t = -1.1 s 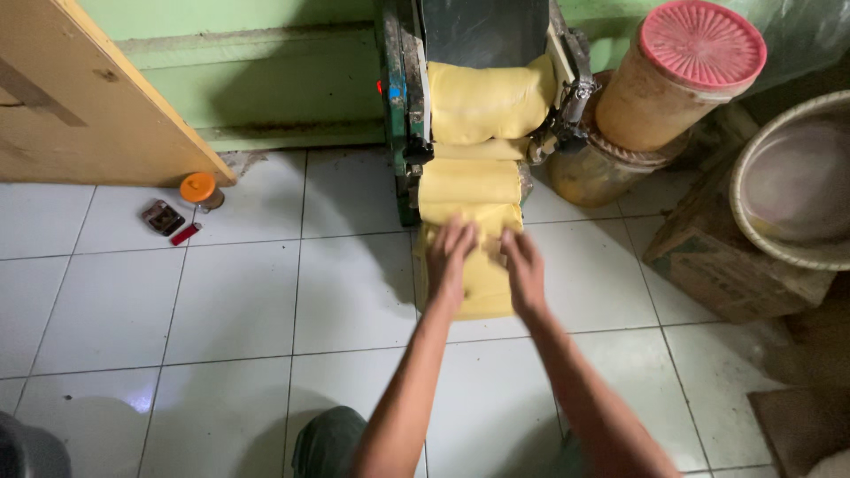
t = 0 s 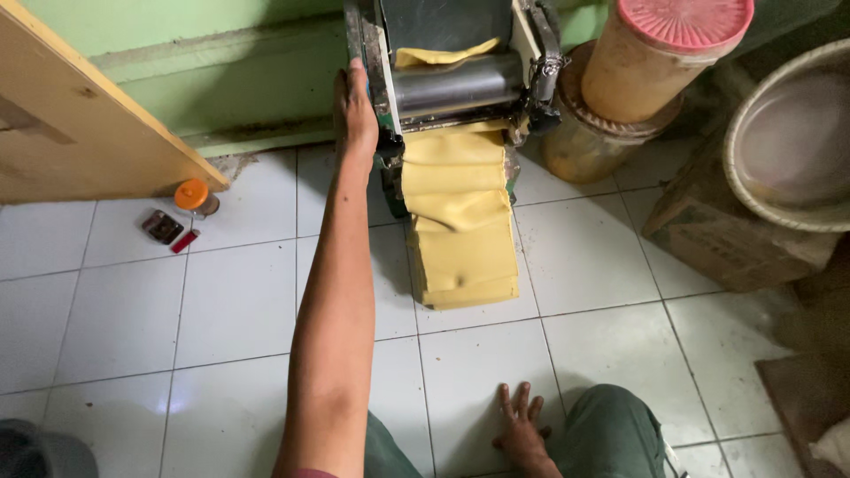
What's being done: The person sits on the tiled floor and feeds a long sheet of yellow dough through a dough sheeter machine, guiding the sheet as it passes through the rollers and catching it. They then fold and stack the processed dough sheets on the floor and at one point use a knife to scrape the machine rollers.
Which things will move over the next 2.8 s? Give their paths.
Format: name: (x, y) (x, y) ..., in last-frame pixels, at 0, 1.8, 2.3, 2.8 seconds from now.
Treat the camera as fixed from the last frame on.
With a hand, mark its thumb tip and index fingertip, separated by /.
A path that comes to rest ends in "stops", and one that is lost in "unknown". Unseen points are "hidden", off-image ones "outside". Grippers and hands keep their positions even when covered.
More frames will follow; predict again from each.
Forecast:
left hand: (354, 61)/(348, 57) (371, 170)/(371, 170) unknown
right hand: (489, 441)/(500, 378) (490, 445)/(502, 382) (489, 449)/(501, 386) outside/(438, 461)

